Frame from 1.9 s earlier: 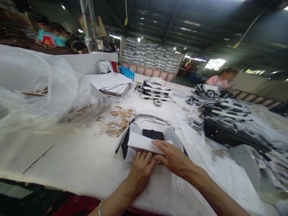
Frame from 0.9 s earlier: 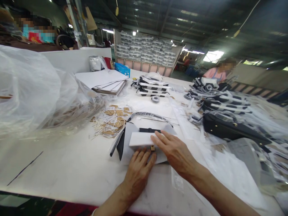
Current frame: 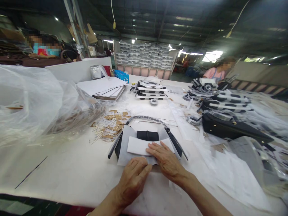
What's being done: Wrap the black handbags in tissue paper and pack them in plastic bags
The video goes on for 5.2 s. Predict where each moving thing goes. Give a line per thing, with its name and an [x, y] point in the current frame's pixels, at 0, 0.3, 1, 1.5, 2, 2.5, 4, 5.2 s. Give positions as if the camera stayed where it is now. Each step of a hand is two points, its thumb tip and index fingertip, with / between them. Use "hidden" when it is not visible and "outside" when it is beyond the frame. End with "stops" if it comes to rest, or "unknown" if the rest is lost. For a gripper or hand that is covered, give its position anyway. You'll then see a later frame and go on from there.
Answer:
black handbag with tissue cover: [147, 144] [147, 144] [147, 144] [147, 144] [147, 145] [148, 143] [147, 145] [137, 132]
left hand: [147, 168]/[154, 165] [148, 152]/[149, 143] [147, 154]/[153, 147] [150, 163]/[153, 150] [148, 161]/[153, 150] [143, 155]/[153, 146] [138, 156]/[148, 149] [127, 142]/[125, 142]
right hand: [158, 156]/[146, 150] [155, 158]/[147, 148] [160, 146]/[159, 139] [153, 172]/[153, 148] [154, 169]/[152, 146] [157, 155]/[153, 144] [151, 156]/[149, 152] [177, 159]/[178, 154]

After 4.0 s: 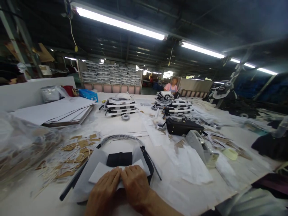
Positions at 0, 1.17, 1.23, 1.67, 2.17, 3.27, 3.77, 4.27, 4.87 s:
black handbag with tissue cover: [118, 168] [106, 156] [107, 156] [105, 154] [125, 169] [129, 169] [127, 165] [120, 169] [119, 168]
white foam pad: [117, 173] hidden hidden hidden [127, 173] [133, 172] [132, 161] [122, 168] [123, 165]
clear plastic strip: hidden [153, 178] [152, 180] [141, 177] hidden [139, 148] [147, 141] [131, 154] [130, 166]
left hand: [109, 185]/[120, 172] [91, 173]/[90, 174] [92, 173]/[90, 173] [91, 174]/[89, 172] [121, 186]/[129, 172] [127, 182]/[133, 170] [125, 166]/[133, 157] [114, 175]/[123, 166] [115, 173]/[127, 165]
right hand: [124, 179]/[121, 174] [149, 171]/[150, 165] [148, 176]/[148, 169] [145, 183]/[143, 187] [147, 215]/outside [142, 140]/[143, 140] [143, 140]/[145, 138] [133, 154]/[133, 157] outside

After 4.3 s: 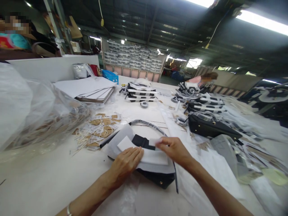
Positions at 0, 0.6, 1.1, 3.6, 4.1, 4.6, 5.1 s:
black handbag with tissue cover: [142, 155] [139, 154] [145, 152] hidden hidden [150, 163] [153, 169]
white foam pad: [143, 154] [143, 153] [148, 152] hidden hidden [159, 169] [161, 174]
clear plastic strip: [154, 144] [151, 154] [155, 151] hidden hidden [161, 155] [162, 158]
long white cardboard strip: hidden hidden hidden hidden [180, 99] outside [160, 180]
left hand: [135, 158]/[144, 152] [136, 156]/[148, 152] [134, 153]/[150, 148] unknown
right hand: [156, 144]/[155, 146] outside/[130, 214] outside/[128, 215] unknown

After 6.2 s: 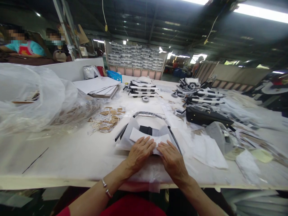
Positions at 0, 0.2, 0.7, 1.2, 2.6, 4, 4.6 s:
right hand: [162, 152]/[156, 147] [163, 152]/[156, 148] [160, 173]/[157, 169] [156, 172]/[154, 170] [163, 160]/[158, 159] [164, 173]/[158, 177] [157, 141]/[160, 145]

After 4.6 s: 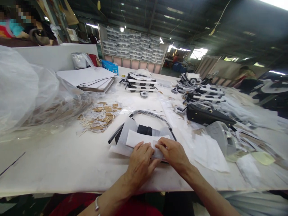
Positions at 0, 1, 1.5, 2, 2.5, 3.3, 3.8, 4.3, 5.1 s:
clear plastic strip: [156, 143] [157, 140] [159, 140] [159, 140] [158, 140] [156, 143] [156, 141] [155, 135] [154, 135]
piece of clear tape: hidden hidden [246, 147] [260, 151] [217, 144] [153, 141] [155, 141] hidden hidden
left hand: [156, 158]/[155, 156] [156, 155]/[160, 152] [154, 156]/[159, 149] unknown
right hand: [157, 144]/[161, 150] [181, 134]/[181, 133] [247, 142]/[245, 147] [251, 147]/[254, 153] [219, 147]/[220, 152] [155, 146]/[155, 138] [157, 136]/[154, 121] [156, 144]/[152, 139] [138, 150]/[134, 137]

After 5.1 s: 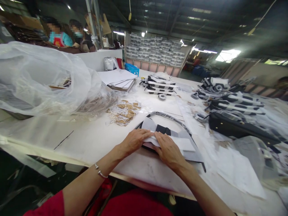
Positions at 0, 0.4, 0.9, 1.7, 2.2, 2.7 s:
white foam pad: [170, 142] [175, 144] [176, 142] [174, 142] [174, 144] [175, 144]
clear plastic strip: [175, 136] [178, 141] [182, 142] [181, 144] [181, 146] [182, 146]
left hand: [145, 140]/[154, 135] [158, 159]/[158, 142] [149, 130]/[146, 121] [147, 128]/[148, 124] [159, 154]/[160, 150] [155, 160]/[160, 153]
right hand: [157, 147]/[154, 135] [169, 155]/[159, 141] [164, 157]/[165, 136] [158, 152]/[158, 138] [159, 154]/[158, 143] [160, 157]/[157, 146]

